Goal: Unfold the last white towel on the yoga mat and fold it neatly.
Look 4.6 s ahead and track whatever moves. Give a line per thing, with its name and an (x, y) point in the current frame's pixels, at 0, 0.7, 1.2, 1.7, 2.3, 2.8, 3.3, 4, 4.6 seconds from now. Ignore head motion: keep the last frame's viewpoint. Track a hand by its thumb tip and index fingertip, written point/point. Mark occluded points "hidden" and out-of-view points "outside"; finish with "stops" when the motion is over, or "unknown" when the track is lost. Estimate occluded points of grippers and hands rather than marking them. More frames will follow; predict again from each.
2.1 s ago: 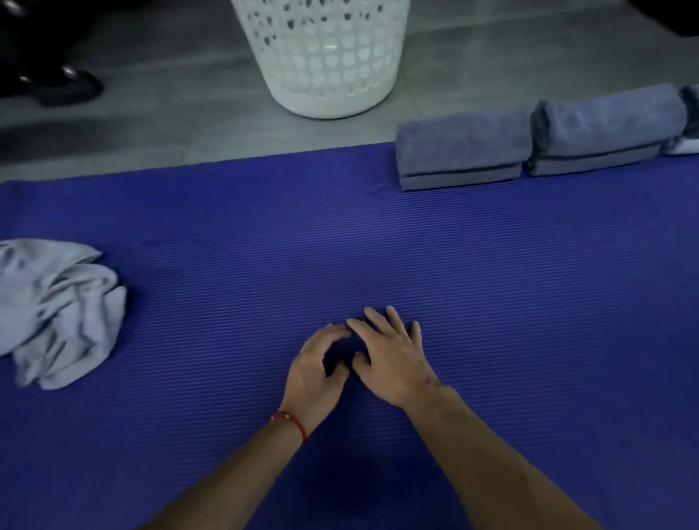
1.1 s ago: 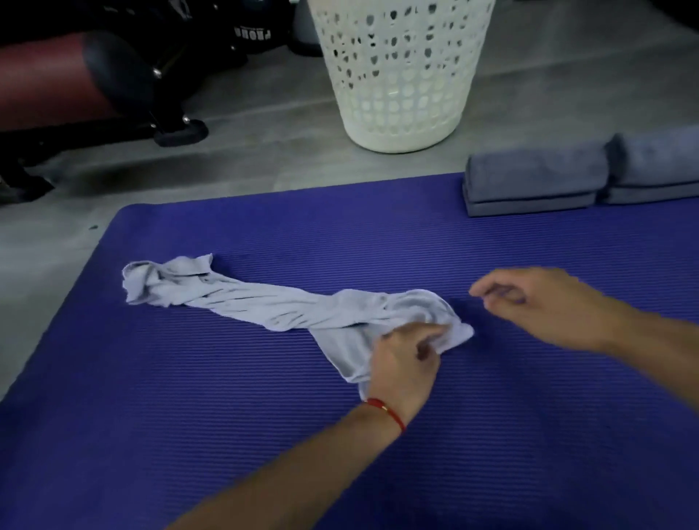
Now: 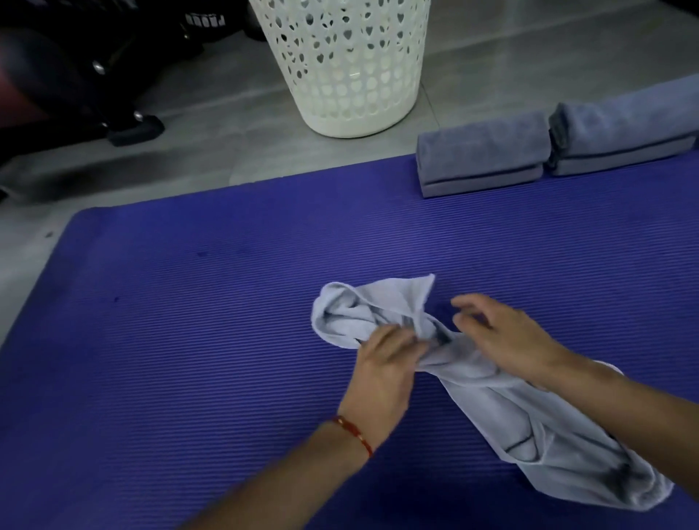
white towel with CHARS logo: (475, 382) (514, 397) (525, 391) (633, 240) outside outside outside outside outside
left hand: (404, 362)/(426, 348) (348, 329)/(360, 323) (378, 378)/(379, 378) (443, 127)/(406, 145) outside unknown
right hand: (454, 315)/(448, 306) (510, 314)/(498, 303) (569, 308)/(547, 303) outside unknown

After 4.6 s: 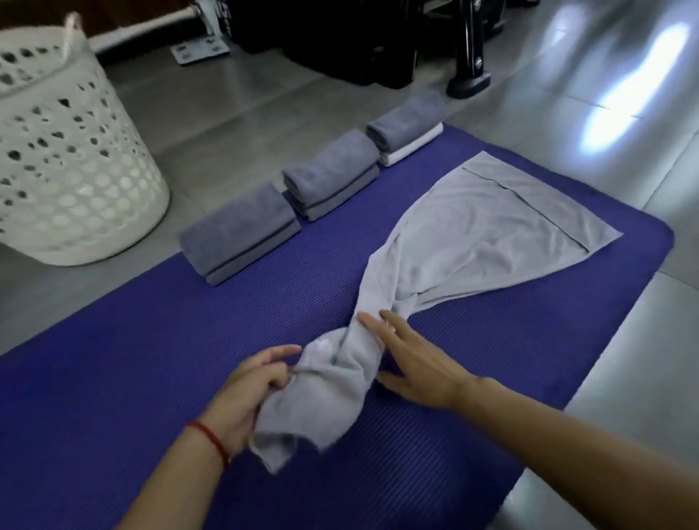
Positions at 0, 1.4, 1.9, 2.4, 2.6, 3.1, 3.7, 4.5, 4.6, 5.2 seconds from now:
white towel with CHARS logo: (421, 273) (389, 317) (383, 321) (380, 325) (356, 332) (368, 353) (366, 347) (361, 344) (364, 342) (399, 313)
left hand: (286, 375)/(296, 354) (240, 459)/(234, 432) (273, 389)/(264, 377) (222, 360)/(219, 365) (160, 368)/(155, 371) (109, 398)/(109, 396) (257, 439)/(256, 402) (383, 477)/(388, 425) (391, 459)/(397, 407) (430, 327)/(430, 294)
right hand: (378, 374)/(363, 313) (338, 511)/(318, 483) outside/(280, 527) outside outside outside (404, 394)/(407, 366) (500, 351)/(512, 354) (502, 333)/(517, 323) (579, 255)/(595, 271)

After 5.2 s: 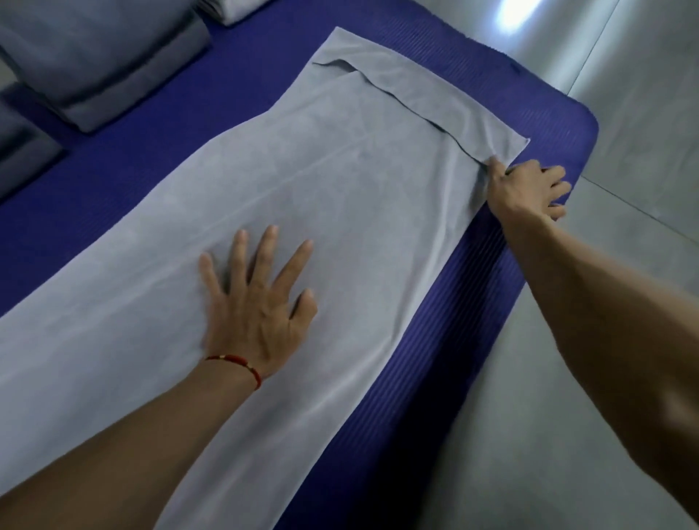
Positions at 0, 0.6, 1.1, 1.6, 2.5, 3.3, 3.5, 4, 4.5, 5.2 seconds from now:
white towel with CHARS logo: (262, 273) (230, 288) (223, 285) (236, 276) (229, 278) (218, 332) (194, 354) (181, 383) (166, 363) (299, 280)
left hand: (304, 293)/(302, 242) (290, 286)/(271, 235) (286, 289)/(269, 249) (288, 289)/(269, 245) (289, 286)/(270, 241) outside outside outside outside outside
right hand: (498, 162)/(514, 183) (307, 120)/(293, 107) (277, 65)/(281, 70) (327, 57)/(319, 45) (309, 160)/(328, 122) outside/(102, 493) outside outside outside (459, 256)/(460, 283)

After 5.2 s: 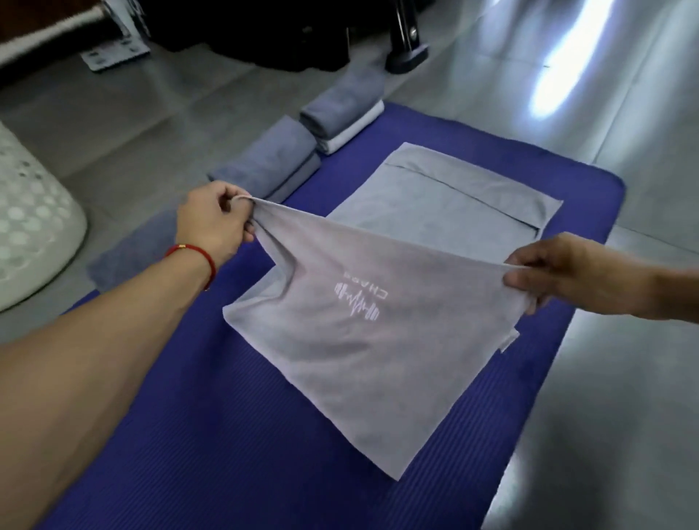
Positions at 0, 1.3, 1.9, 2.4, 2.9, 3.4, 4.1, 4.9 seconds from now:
white towel with CHARS logo: (399, 301) (435, 246) (423, 248) (437, 251) (426, 199) (199, 145) (234, 199) (378, 252)
left hand: (239, 202)/(249, 203) (406, 135)/(410, 140) (426, 124)/(428, 131) (396, 144)/(406, 150) (207, 84)/(215, 78) outside outside (306, 299)/(310, 290)
right hand: (505, 276)/(509, 294) (555, 198)/(556, 205) (552, 198)/(558, 202) (547, 204)/(550, 204) (573, 65)/(580, 68) outside outside (443, 184)/(463, 194)

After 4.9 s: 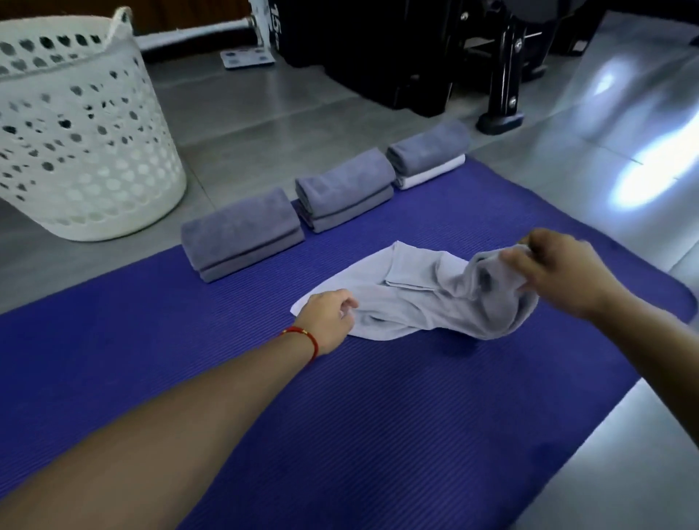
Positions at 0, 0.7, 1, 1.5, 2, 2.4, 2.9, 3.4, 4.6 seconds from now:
white towel with CHARS logo: (426, 293) (452, 300) (430, 241) (296, 125) (301, 341) (320, 423) (330, 436) (333, 427) (312, 419)
left hand: (348, 314)/(354, 307) (387, 255)/(389, 253) (278, 155)/(275, 159) outside (170, 411)/(168, 425) outside (215, 376)/(215, 364) (213, 314)/(209, 318) outside
right hand: (507, 252)/(523, 267) (562, 264)/(563, 275) (626, 160)/(613, 201) outside (456, 341)/(463, 355) outside/(475, 529) (416, 339)/(415, 336) (383, 273)/(393, 279) outside/(400, 508)

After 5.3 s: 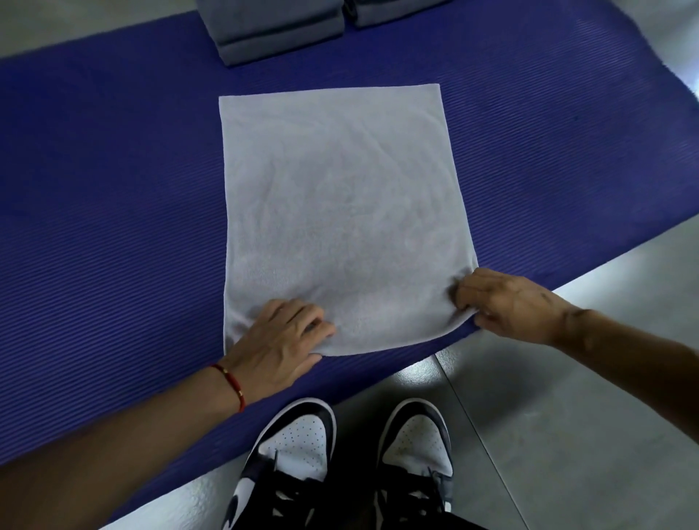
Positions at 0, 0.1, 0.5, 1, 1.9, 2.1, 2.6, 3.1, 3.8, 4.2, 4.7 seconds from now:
white towel with CHARS logo: (344, 219) (344, 220) (344, 203) (351, 222) (356, 239) (356, 237) (355, 237) (356, 235) (285, 238) (288, 243) (295, 235)
left hand: (319, 360)/(326, 333) (316, 359)/(325, 334) (261, 326)/(269, 311) (237, 274)/(244, 280) (234, 185)/(229, 199) (258, 199)/(241, 174) (337, 265)/(347, 224) (333, 278)/(346, 239) (239, 233)/(238, 226) (240, 248)/(230, 230) (345, 286)/(322, 252)
right hand: (475, 313)/(455, 300) (474, 300)/(461, 293) (482, 246)/(473, 243) (482, 243)/(476, 250) (455, 167)/(464, 186) (454, 176)/(469, 182) (452, 204)/(471, 205) (452, 203)/(443, 205) (287, 225)/(269, 213) (333, 243)/(317, 229) (346, 180)/(347, 171)

